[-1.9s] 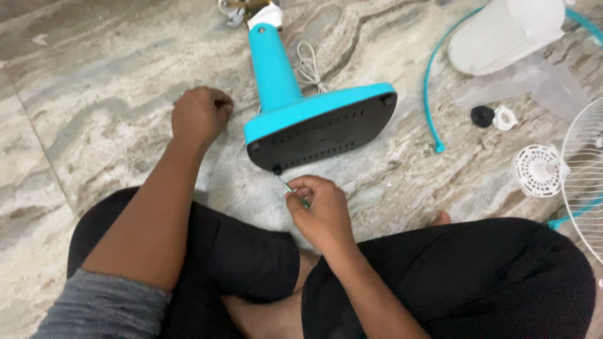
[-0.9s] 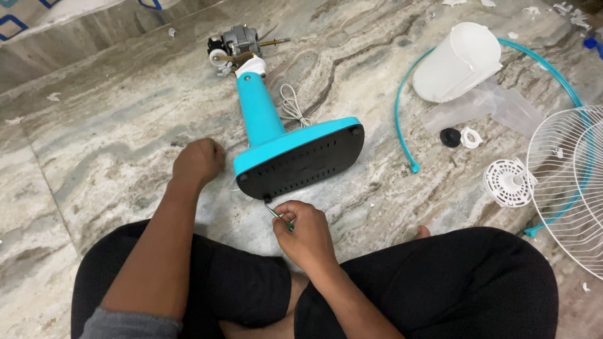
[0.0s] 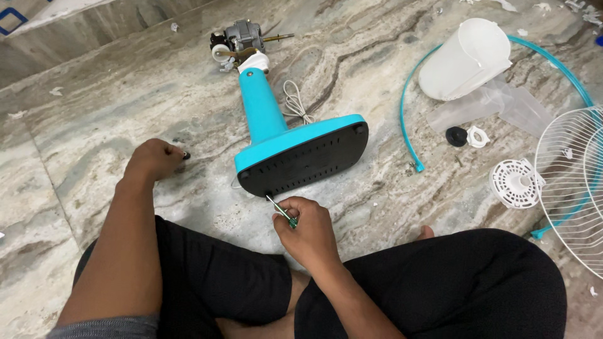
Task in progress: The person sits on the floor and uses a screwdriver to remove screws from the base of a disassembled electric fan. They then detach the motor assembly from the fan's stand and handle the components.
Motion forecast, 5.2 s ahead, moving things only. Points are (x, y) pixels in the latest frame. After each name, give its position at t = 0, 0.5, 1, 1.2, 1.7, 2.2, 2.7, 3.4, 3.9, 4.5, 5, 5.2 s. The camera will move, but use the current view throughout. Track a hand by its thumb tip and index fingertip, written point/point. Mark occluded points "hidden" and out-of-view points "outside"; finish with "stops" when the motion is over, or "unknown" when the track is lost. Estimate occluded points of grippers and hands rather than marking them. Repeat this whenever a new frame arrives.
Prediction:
green-handled screwdriver: (285, 215) (286, 215) (286, 216) (286, 216) (289, 215) (314, 194) stops
small black rubber foot with screw: (187, 155) (187, 155) (190, 156) (189, 151) (184, 136) (287, 189) stops
left hand: (179, 156)/(182, 157) (183, 160)/(180, 158) (189, 159)/(182, 153) (190, 158)/(185, 154) (187, 139)/(181, 135) (290, 201)/(290, 193) (288, 205)/(286, 197) (279, 195)/(292, 191) (289, 195)/(294, 193) stops
right hand: (276, 216)/(277, 213) (276, 216)/(278, 211) (276, 216)/(277, 212) (276, 216)/(277, 213) (278, 215)/(279, 210) (295, 193)/(294, 187) (289, 200)/(291, 193) (295, 191)/(294, 191) (294, 191)/(293, 191) (293, 198)/(294, 196) stops

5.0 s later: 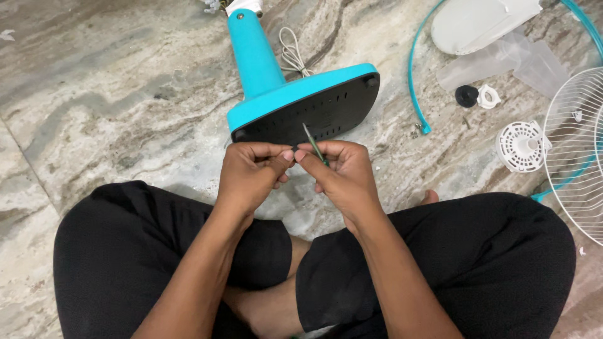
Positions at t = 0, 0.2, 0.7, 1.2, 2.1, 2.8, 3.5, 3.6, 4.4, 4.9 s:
green-handled screwdriver: (318, 151) (321, 150) (320, 149) (318, 155) (322, 168) (321, 169) (317, 170) stops
left hand: (293, 153)/(295, 153) (295, 155)/(297, 154) (292, 155)/(296, 155) (296, 156)/(299, 166) (289, 155)/(296, 154) (290, 155)/(300, 147) (290, 154)/(297, 151) stops
right hand: (298, 156)/(296, 153) (299, 154)/(298, 151) (301, 156)/(297, 153) (301, 164)/(298, 156) (315, 170)/(311, 160) (313, 170)/(309, 160) (308, 172)/(307, 161) (307, 172)/(306, 163) (307, 174)/(306, 167) (311, 175)/(308, 165)

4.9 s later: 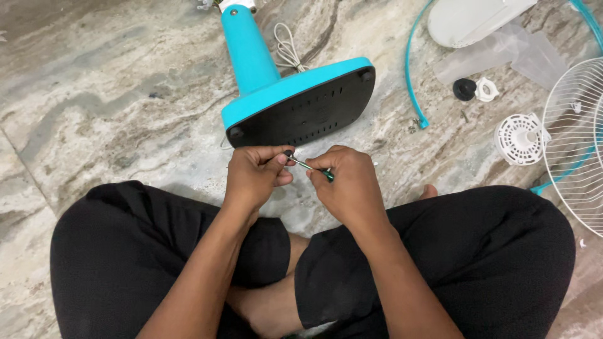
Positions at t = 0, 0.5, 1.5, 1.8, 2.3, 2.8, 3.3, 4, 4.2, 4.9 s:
green-handled screwdriver: (315, 169) (307, 168) (316, 168) (315, 167) (313, 167) (313, 169) (314, 168) (328, 172) (328, 160) (318, 154)
small black rubber foot with screw: (288, 154) (291, 163) (290, 152) (290, 152) (289, 152) (289, 155) (290, 155) (291, 157) (293, 157) (301, 151)
left hand: (286, 154)/(292, 150) (287, 159)/(294, 159) (292, 160)/(292, 146) (292, 160)/(295, 143) (292, 158)/(296, 145) (290, 160)/(299, 148) (292, 160)/(296, 149) (295, 163)/(299, 152) (295, 164)/(301, 155) (296, 150)/(308, 155)
right hand: (309, 172)/(306, 163) (312, 173)/(308, 170) (312, 170)/(312, 164) (310, 169)/(305, 159) (309, 167)/(303, 160) (306, 170)/(305, 168) (308, 167)/(307, 165) (316, 168)/(316, 163) (317, 164)/(315, 155) (309, 160)/(312, 159)

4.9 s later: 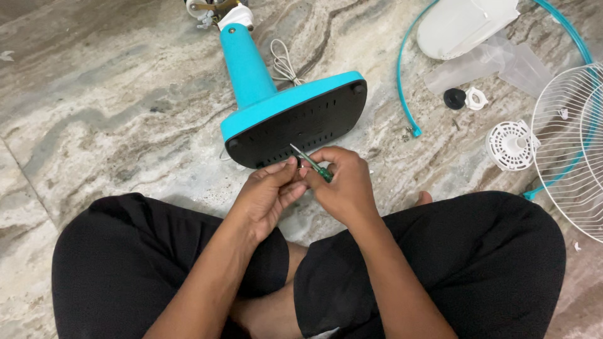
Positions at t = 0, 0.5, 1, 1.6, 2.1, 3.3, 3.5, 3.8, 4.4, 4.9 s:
green-handled screwdriver: (315, 165) (318, 160) (322, 159) (321, 162) (325, 157) (325, 156) (326, 154) (325, 156) (322, 159) (335, 144)
small black rubber foot with screw: (298, 162) (301, 161) (300, 161) (304, 162) (304, 159) (308, 160) (309, 160) (306, 160) (301, 162) (320, 149)
left hand: (293, 161)/(305, 166) (300, 161)/(304, 165) (303, 165)/(300, 167) (300, 165)/(299, 159) (301, 158)/(302, 160) (302, 162)/(305, 156) (304, 164)/(307, 149) (305, 165)/(307, 155) (299, 167)/(299, 160) (290, 166)/(288, 162)
right hand: (306, 170)/(309, 169) (306, 164)/(303, 162) (305, 161)/(303, 163) (305, 168)/(303, 165) (310, 159)/(310, 160) (305, 163)/(308, 161) (308, 162)/(311, 161) (308, 161)/(308, 157) (302, 171)/(304, 164) (317, 154)/(317, 143)

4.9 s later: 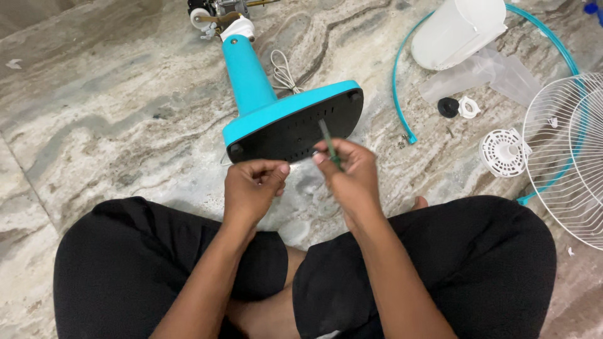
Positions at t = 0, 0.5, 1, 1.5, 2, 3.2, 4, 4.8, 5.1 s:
turquoise fan body with black base: (281, 111) (282, 108) (266, 111) (219, 90) (212, 95) (219, 104) (223, 106) (203, 88) (205, 88)
green-handled screwdriver: (332, 148) (389, 120) (356, 130) (340, 128) (356, 167) (344, 161) (342, 158) (324, 176) (323, 178)
small black rubber foot with screw: (317, 153) (372, 113) (340, 121) (318, 125) (323, 165) (314, 158) (315, 156) (298, 138) (299, 139)
left hand: (287, 169)/(285, 165) (282, 156)/(286, 168) (273, 145)/(310, 143) (261, 129)/(283, 119) (272, 140)/(288, 129) (295, 158)/(296, 145) (309, 158)/(307, 150) (292, 140)/(274, 122) (294, 140)/(276, 123)
right hand: (313, 157)/(314, 147) (369, 117)/(372, 113) (336, 125)/(340, 119) (316, 132)/(319, 124) (325, 172)/(327, 159) (317, 163)/(321, 155) (316, 163)/(325, 154) (321, 178)/(327, 168) (318, 180)/(324, 170)

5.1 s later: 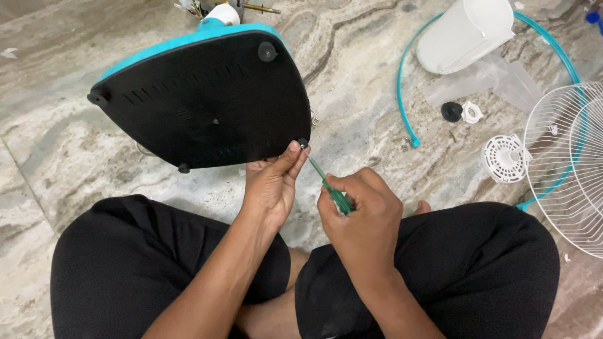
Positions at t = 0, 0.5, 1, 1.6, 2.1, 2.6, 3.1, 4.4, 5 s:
turquoise fan body with black base: (207, 90) (208, 89) (208, 92) (211, 92) (212, 92) (212, 93) (213, 92) (216, 94) (223, 95)
left hand: (298, 144)/(279, 126) (297, 144)/(280, 127) (298, 145)/(278, 127) (299, 145)/(282, 128) (300, 146)/(285, 127) (300, 146)/(284, 128) (301, 146)/(290, 131) stops

